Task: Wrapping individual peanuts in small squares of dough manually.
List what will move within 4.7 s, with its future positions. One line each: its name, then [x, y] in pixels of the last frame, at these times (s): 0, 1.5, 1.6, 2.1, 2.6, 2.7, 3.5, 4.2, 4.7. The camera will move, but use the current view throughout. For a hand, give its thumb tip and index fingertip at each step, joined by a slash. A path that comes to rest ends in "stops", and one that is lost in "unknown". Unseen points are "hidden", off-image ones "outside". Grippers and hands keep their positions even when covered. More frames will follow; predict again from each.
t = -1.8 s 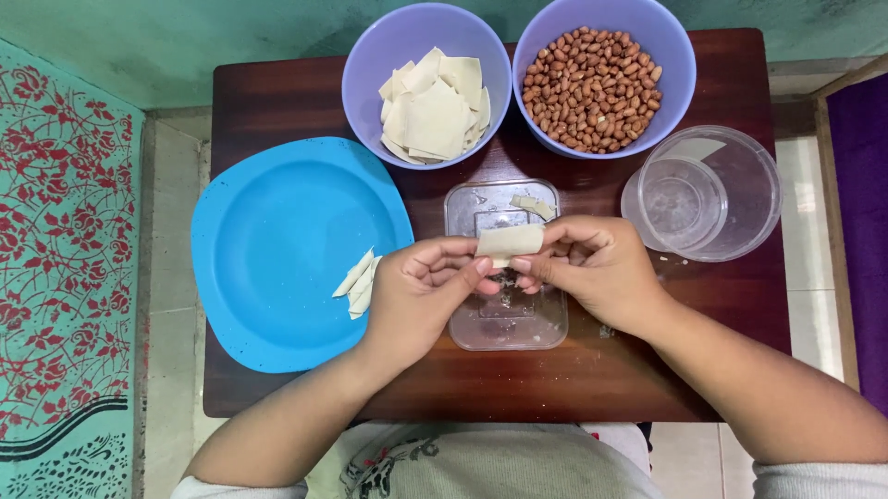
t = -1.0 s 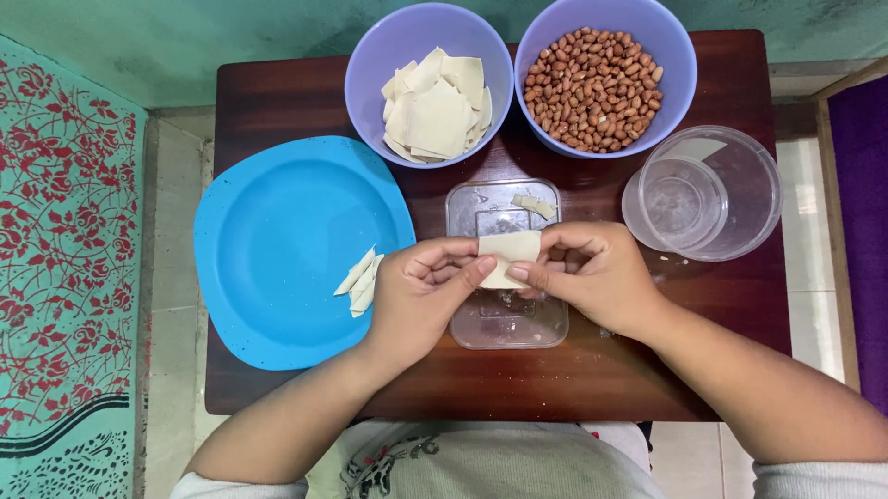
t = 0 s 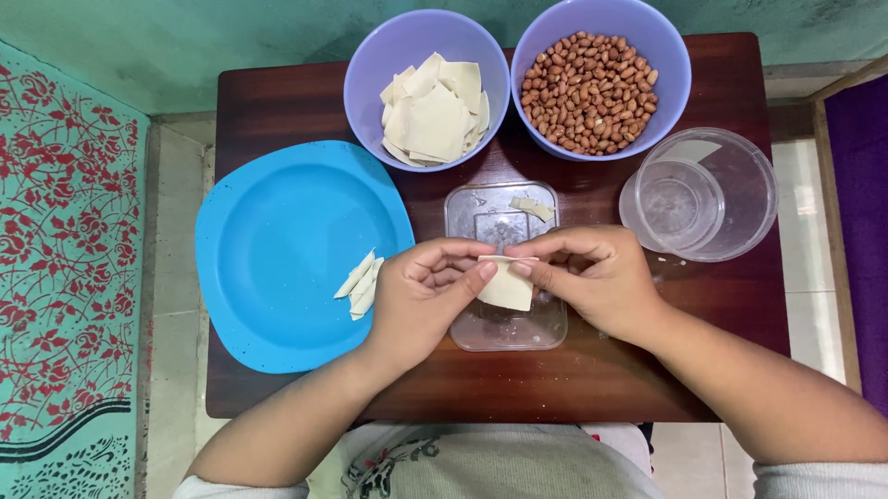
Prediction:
small square of pale dough: [506, 281] [497, 265] [499, 264] [505, 274] [504, 267] [506, 261] [499, 248] [504, 264] [508, 267]
left hand: [491, 262]/[491, 243] [487, 266]/[483, 252] [485, 264]/[481, 249] [485, 255]/[487, 246] [493, 270]/[464, 202] [499, 277]/[467, 202] [497, 278]/[472, 209] [485, 263]/[487, 256] [500, 273]/[493, 244]
right hand: [516, 267]/[512, 251] [517, 258]/[514, 246] [515, 254]/[512, 242] [517, 252]/[512, 238] [520, 258]/[514, 239] [521, 251]/[513, 230] [520, 266]/[511, 233] [517, 258]/[514, 250] [523, 245]/[517, 228]

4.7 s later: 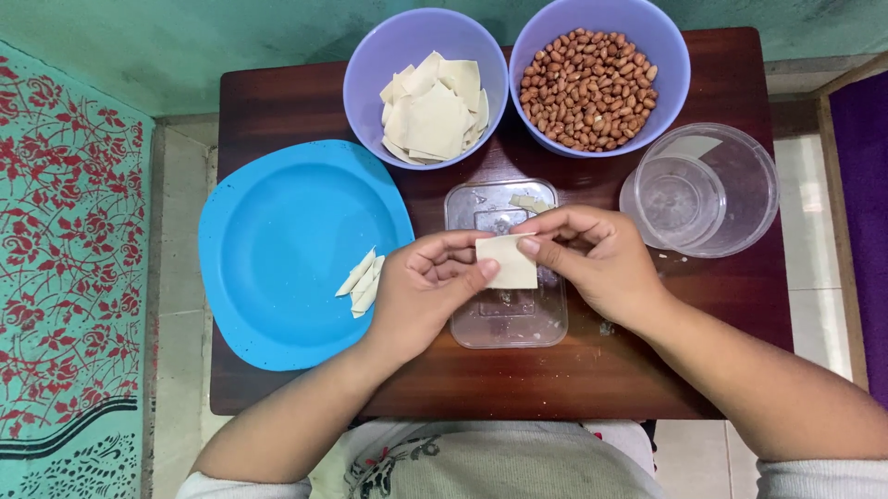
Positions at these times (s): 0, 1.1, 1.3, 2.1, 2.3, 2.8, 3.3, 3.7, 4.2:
small square of pale dough: [506, 262] [504, 262] [504, 267] [501, 270] [500, 271] [491, 277] [492, 270] [496, 252] [501, 247]
left hand: [498, 269]/[491, 240] [495, 264]/[495, 248] [496, 268]/[495, 251] [497, 266]/[477, 205] [495, 265]/[460, 190] [481, 256]/[444, 185] [490, 265]/[452, 186] [492, 265]/[454, 186] [495, 265]/[475, 201]
right hand: [521, 240]/[516, 224] [516, 253]/[511, 239] [518, 252]/[515, 239] [512, 259]/[504, 259] [513, 256]/[504, 227] [513, 249]/[488, 227] [506, 268]/[492, 236] [514, 251]/[511, 191] [518, 256]/[511, 202]

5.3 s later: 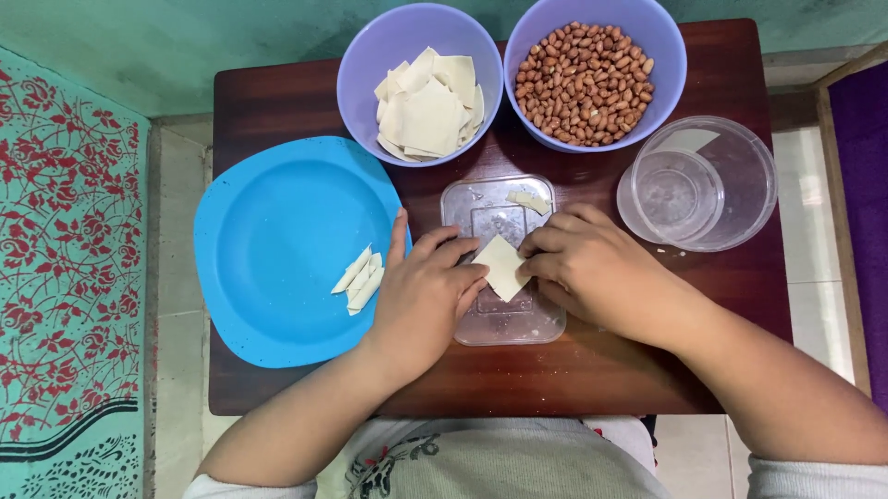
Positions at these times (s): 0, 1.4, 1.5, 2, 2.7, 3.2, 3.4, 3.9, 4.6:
left hand: [485, 281]/[483, 272] [503, 280]/[495, 268] [501, 281]/[495, 269] [508, 290]/[503, 272] [549, 114]/[537, 118] [526, 94]/[543, 104] [525, 92]/[545, 104] [533, 88]/[549, 97] [501, 287]/[496, 283]
right hand: [538, 285]/[532, 279] [521, 274]/[523, 269] [521, 282]/[523, 274] [528, 271]/[530, 266] [594, 117]/[584, 111] [562, 110]/[588, 105] [556, 106]/[591, 110] [565, 100]/[591, 112] [510, 292]/[508, 283]

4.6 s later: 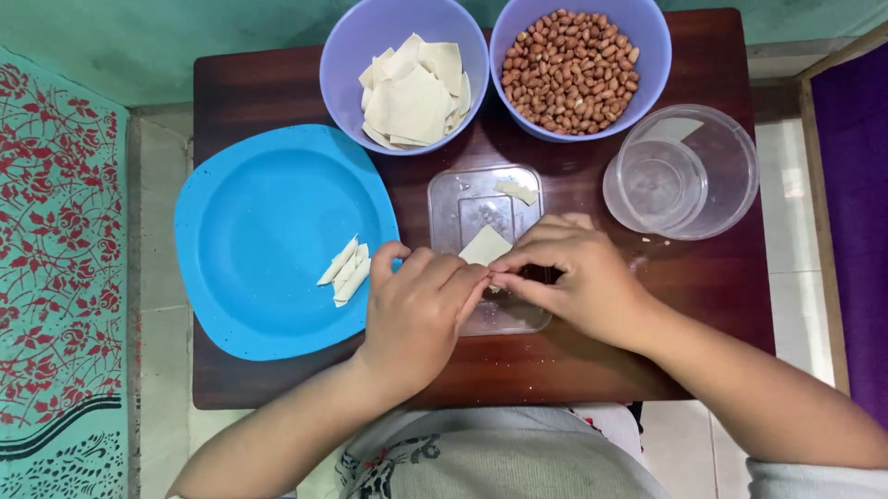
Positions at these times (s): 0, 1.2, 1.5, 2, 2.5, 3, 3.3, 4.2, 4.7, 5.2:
right hand: [496, 283]/[493, 274] [503, 277]/[501, 269] [499, 279]/[498, 271] [499, 278]/[502, 272] [498, 288]/[507, 290] [497, 287]/[507, 291] [498, 279]/[510, 279] [500, 281]/[513, 273] [501, 278]/[515, 278] [501, 273]/[507, 269]

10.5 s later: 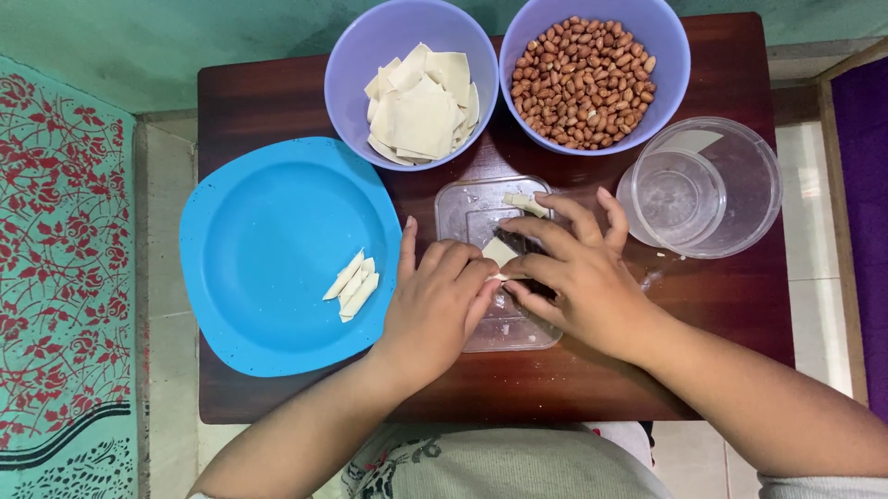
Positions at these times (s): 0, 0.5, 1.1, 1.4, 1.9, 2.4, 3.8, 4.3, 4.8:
right hand: [509, 283]/[511, 273] [507, 276]/[511, 268] [509, 273]/[508, 266] [508, 272]/[504, 259] [506, 274]/[507, 267] [511, 274]/[511, 267] [526, 262]/[525, 243] [633, 199]/[672, 211] [612, 219]/[654, 230]

